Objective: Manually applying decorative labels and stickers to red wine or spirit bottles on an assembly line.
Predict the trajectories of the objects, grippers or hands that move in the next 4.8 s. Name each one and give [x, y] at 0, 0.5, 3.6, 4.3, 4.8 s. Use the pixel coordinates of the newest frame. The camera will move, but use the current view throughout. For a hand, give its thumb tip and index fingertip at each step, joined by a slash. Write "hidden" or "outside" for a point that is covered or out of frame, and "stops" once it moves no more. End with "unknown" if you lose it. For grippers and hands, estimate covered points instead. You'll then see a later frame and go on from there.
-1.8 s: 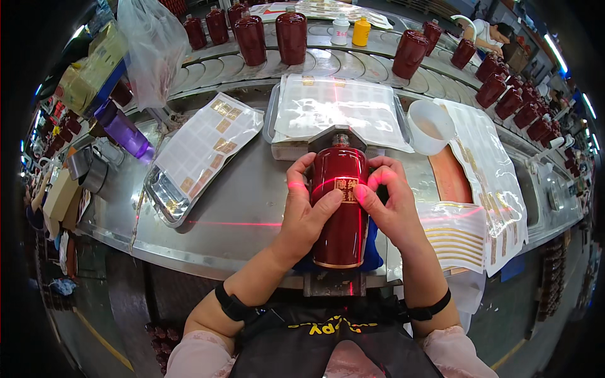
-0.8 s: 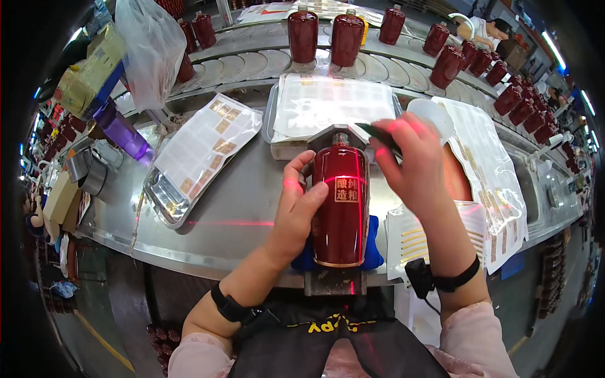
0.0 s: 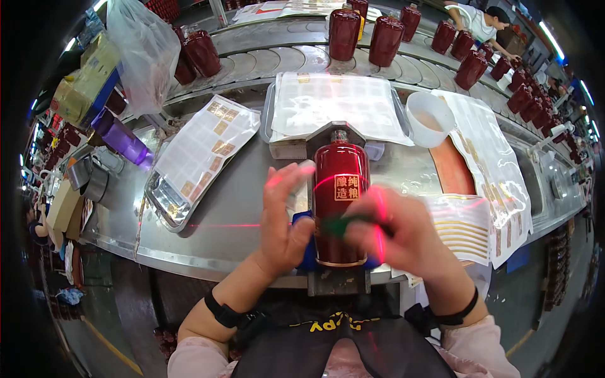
red bottle with square gold label: [340, 203] [340, 203] [199, 337] stops
plain red bottle: hidden hidden hidden [336, 180] [345, 250]
green scraper: [348, 225] [375, 172] hidden hidden hidden
left hand: [310, 211]/[297, 164] [337, 250]/[318, 190] [196, 336]/[197, 339] [196, 276]/[175, 241] [338, 198]/[378, 185]
right hand: [352, 222]/[351, 214] [366, 180]/[373, 171] unknown

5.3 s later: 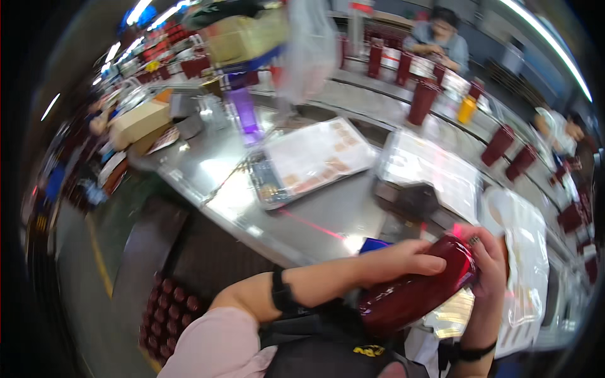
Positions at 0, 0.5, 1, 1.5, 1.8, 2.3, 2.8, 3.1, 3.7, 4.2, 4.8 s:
plain red bottle: [416, 288] [483, 195] [462, 136] [449, 109] [450, 118] [480, 117] hidden hidden hidden hidden hidden
red bottle: hidden hidden hidden [362, 77] [362, 77] [383, 84] [413, 90] [427, 86] [385, 260] [390, 237] [422, 252]
left hand: [445, 264]/[450, 262] [424, 223]/[425, 192] [328, 231]/[330, 221] [303, 246]/[310, 237] [294, 246]/[300, 237] [296, 249]/[303, 241] [299, 246]/[306, 237] [305, 230]/[313, 212] [392, 212]/[408, 225] [382, 237]/[373, 198] [396, 233]/[394, 215]
right hand: [473, 243]/[462, 234] [543, 177]/[530, 162] unknown

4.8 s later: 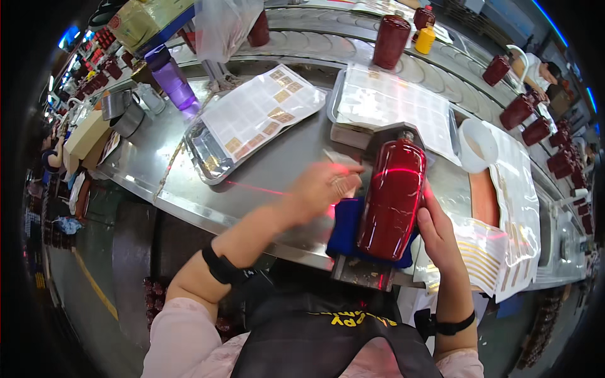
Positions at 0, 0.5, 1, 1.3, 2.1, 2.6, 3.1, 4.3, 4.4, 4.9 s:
green scraper: hidden hidden hidden hidden hidden [477, 182] [447, 146] [492, 168] [484, 178] [429, 171]
gold character decal: hidden hidden [365, 79] [352, 93] [333, 89] [335, 81] [424, 114] [456, 168] [446, 178] [401, 184]
left hand: [357, 179]/[351, 158] [273, 98]/[286, 93] [346, 80]/[362, 78] [332, 92]/[348, 87] [334, 79]/[316, 80] [330, 77]/[319, 77] [418, 113]/[414, 107] [367, 256]/[361, 176] [369, 254]/[361, 174] [399, 202]/[366, 145]
right hand: [418, 209]/[423, 174] [418, 231]/[418, 201] [453, 204]/[453, 183] [452, 208]/[451, 187] [465, 193]/[466, 170] [460, 173]/[459, 151] [440, 111]/[427, 109] [473, 162]/[475, 163] [458, 177]/[460, 175] [406, 168]/[413, 161]

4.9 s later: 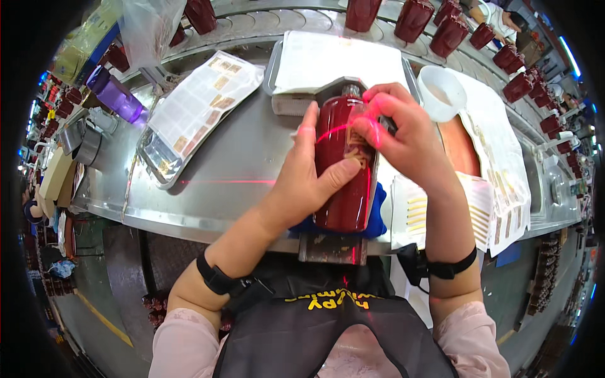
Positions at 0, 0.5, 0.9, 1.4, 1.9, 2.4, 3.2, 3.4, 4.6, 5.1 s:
left hand: [356, 164]/[314, 109] [349, 162]/[317, 110] [347, 162]/[319, 110] [348, 163]/[319, 112] [347, 167]/[316, 116] [348, 170]/[315, 116] [349, 167]/[315, 114] [348, 168]/[316, 115] [342, 150]/[316, 109] [341, 121]/[332, 101]
right hand: [359, 125]/[366, 116] [356, 126]/[369, 120] [355, 130]/[368, 123] [355, 127]/[372, 122] [369, 158]/[367, 116] [362, 160]/[362, 119] [364, 158]/[362, 119] [364, 157]/[362, 120] [363, 158]/[382, 118] [361, 159]/[363, 116]

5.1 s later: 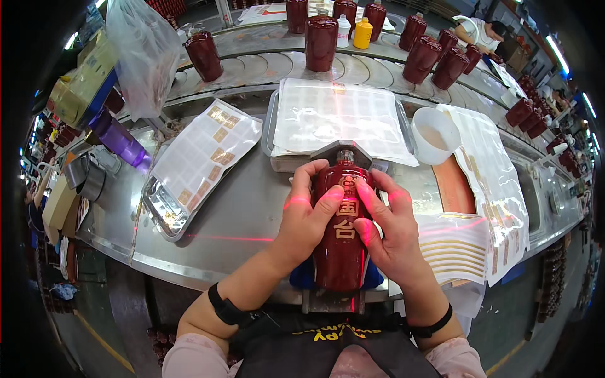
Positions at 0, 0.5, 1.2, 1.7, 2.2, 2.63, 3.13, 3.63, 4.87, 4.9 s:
green scraper: hidden hidden [375, 160] hidden hidden hidden [381, 156] [364, 212] hidden hidden
left hand: [338, 189]/[328, 165] [341, 198]/[327, 166] [348, 208]/[323, 165] [337, 187]/[332, 162] [338, 173]/[337, 164] [341, 184]/[338, 164] [336, 179]/[338, 167] [320, 170]/[335, 163] [343, 264]/[342, 193] [344, 263]/[343, 194]
right hand: [356, 223]/[358, 183] [357, 223]/[358, 186] [386, 156]/[381, 131] [380, 215]/[358, 183] [381, 212]/[358, 181] [387, 202]/[369, 171] [373, 158]/[370, 142] [365, 243]/[354, 228] [380, 225]/[375, 189] [377, 226]/[370, 192]

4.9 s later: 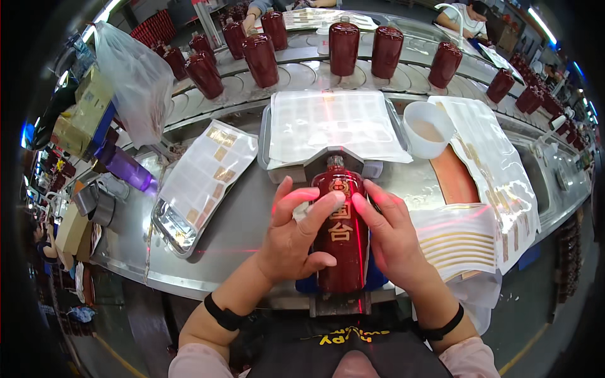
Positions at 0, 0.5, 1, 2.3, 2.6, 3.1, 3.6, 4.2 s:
red bottle: [340, 231] [340, 230] [344, 226] [351, 215] [351, 210] [355, 210] [351, 215] [352, 217]
gold character decal: [340, 211] [342, 213] [345, 208] [363, 191] [363, 186] [364, 184] [362, 189] [361, 191]
left hand: [341, 265]/[334, 197] [349, 233]/[338, 176] [335, 297]/[312, 237] [352, 265]/[321, 218] [352, 261]/[320, 215] unknown
right hand: [375, 225]/[362, 192] [376, 230]/[361, 196] [363, 263]/[374, 218] [360, 259]/[383, 215] [365, 254]/[382, 210] [363, 255]/[377, 211] [357, 256]/[373, 212] [356, 259]/[376, 215]

